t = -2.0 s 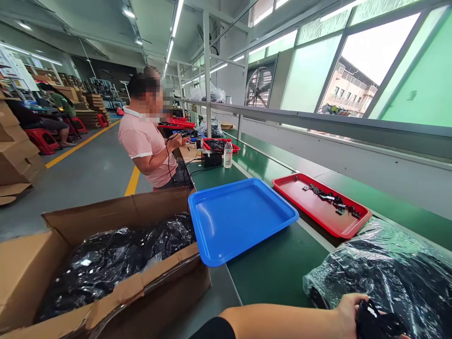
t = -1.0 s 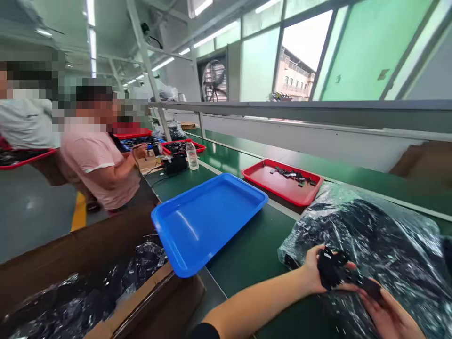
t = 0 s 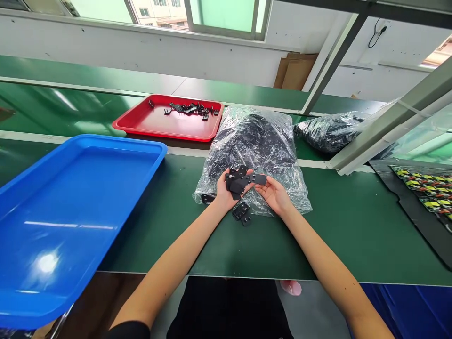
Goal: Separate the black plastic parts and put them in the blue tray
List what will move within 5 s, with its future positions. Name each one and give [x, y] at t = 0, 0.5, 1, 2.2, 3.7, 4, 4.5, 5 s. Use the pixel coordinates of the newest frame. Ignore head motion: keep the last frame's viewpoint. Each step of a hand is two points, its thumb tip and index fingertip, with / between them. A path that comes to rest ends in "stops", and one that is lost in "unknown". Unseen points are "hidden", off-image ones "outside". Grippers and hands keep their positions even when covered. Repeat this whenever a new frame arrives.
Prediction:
handful of black plastic parts: [237, 181] [237, 181] [237, 182] [238, 184] [245, 188] [245, 188] [248, 188] [241, 188]
small bunch of flat black plastic parts: [258, 179] [258, 179] [268, 187] [271, 191] [272, 187] [262, 194] [275, 190] [275, 184]
left hand: [229, 169]/[245, 168] [229, 169]/[245, 167] [229, 170]/[247, 168] [229, 168]/[253, 170] [237, 171]/[258, 175] [241, 173]/[259, 176] [244, 175]/[256, 178] [236, 171]/[254, 171]
right hand: [266, 177]/[261, 176] [266, 176]/[260, 175] [271, 174]/[267, 178] [275, 175]/[270, 181] [259, 183]/[260, 183] [250, 189]/[248, 189] [262, 184]/[262, 183] [268, 178]/[267, 179]

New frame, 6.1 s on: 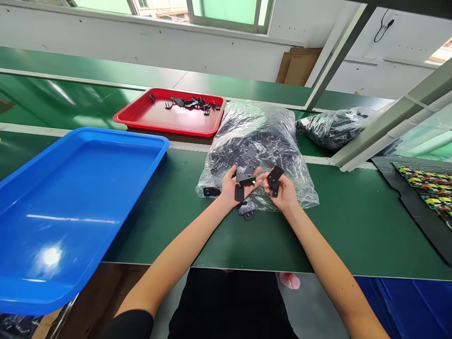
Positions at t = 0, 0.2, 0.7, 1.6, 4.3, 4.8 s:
small bunch of flat black plastic parts: [275, 180] [281, 182] [270, 183] [270, 178] [77, 166] [77, 166]
right hand: [275, 174]/[271, 174] [277, 174]/[274, 174] [270, 172]/[266, 179] [262, 179]/[261, 176] [168, 150]/[172, 148] [260, 177]/[256, 167]

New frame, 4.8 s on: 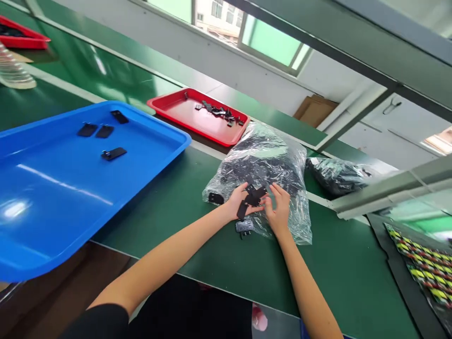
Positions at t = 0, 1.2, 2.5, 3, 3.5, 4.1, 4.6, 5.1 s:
handful of black plastic parts: [251, 199] [248, 211] [252, 209] [247, 206] [253, 196] stops
left hand: [249, 185]/[265, 190] [257, 205]/[266, 203] [254, 192]/[265, 201] [248, 185]/[264, 193] [247, 177]/[266, 183] [247, 175]/[265, 180] stops
right hand: [269, 199]/[267, 188] [260, 199]/[256, 198] [270, 197]/[267, 195] [259, 203]/[251, 199] [265, 201]/[267, 190] [260, 201]/[260, 198] [262, 201]/[261, 199] [276, 199]/[267, 194]

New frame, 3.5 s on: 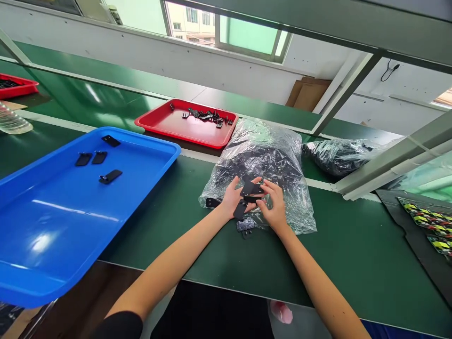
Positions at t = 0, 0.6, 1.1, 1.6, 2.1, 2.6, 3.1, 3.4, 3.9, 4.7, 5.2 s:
right hand: [260, 198]/[260, 187] [256, 198]/[255, 195] [257, 198]/[256, 197] [271, 194]/[262, 191] [263, 195]/[258, 194] [259, 196]/[255, 196] [258, 197]/[255, 197] [258, 197]/[255, 197] [258, 197]/[255, 197] [257, 197]/[255, 197] [257, 197]/[257, 191]

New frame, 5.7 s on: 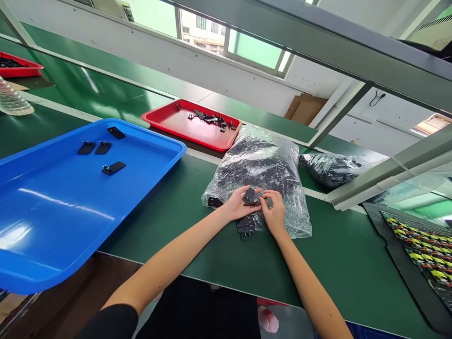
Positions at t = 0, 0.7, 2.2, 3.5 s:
handful of black plastic parts: [252, 197] [246, 190] [241, 188] [243, 192]
left hand: [250, 186]/[262, 189] [239, 177]/[253, 178] [233, 174]/[253, 175] [233, 178]/[251, 177]
right hand: [263, 198]/[262, 199] [258, 203]/[259, 197] [242, 212]/[239, 200] [239, 213]/[233, 206]

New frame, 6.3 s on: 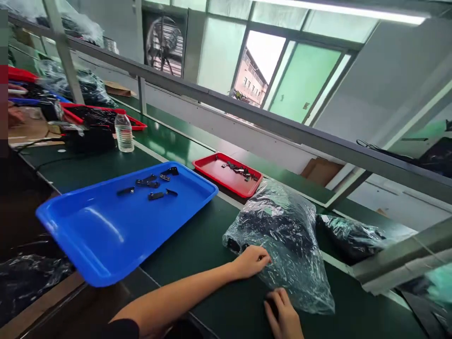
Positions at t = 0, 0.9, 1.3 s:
clear plastic bag of black parts: [281, 237] [279, 230] [274, 230]
left hand: [271, 258]/[272, 266] [247, 212]/[247, 218] [242, 217]/[237, 224]
right hand: [269, 296]/[265, 300] [300, 296]/[298, 280] [294, 256]/[287, 249]

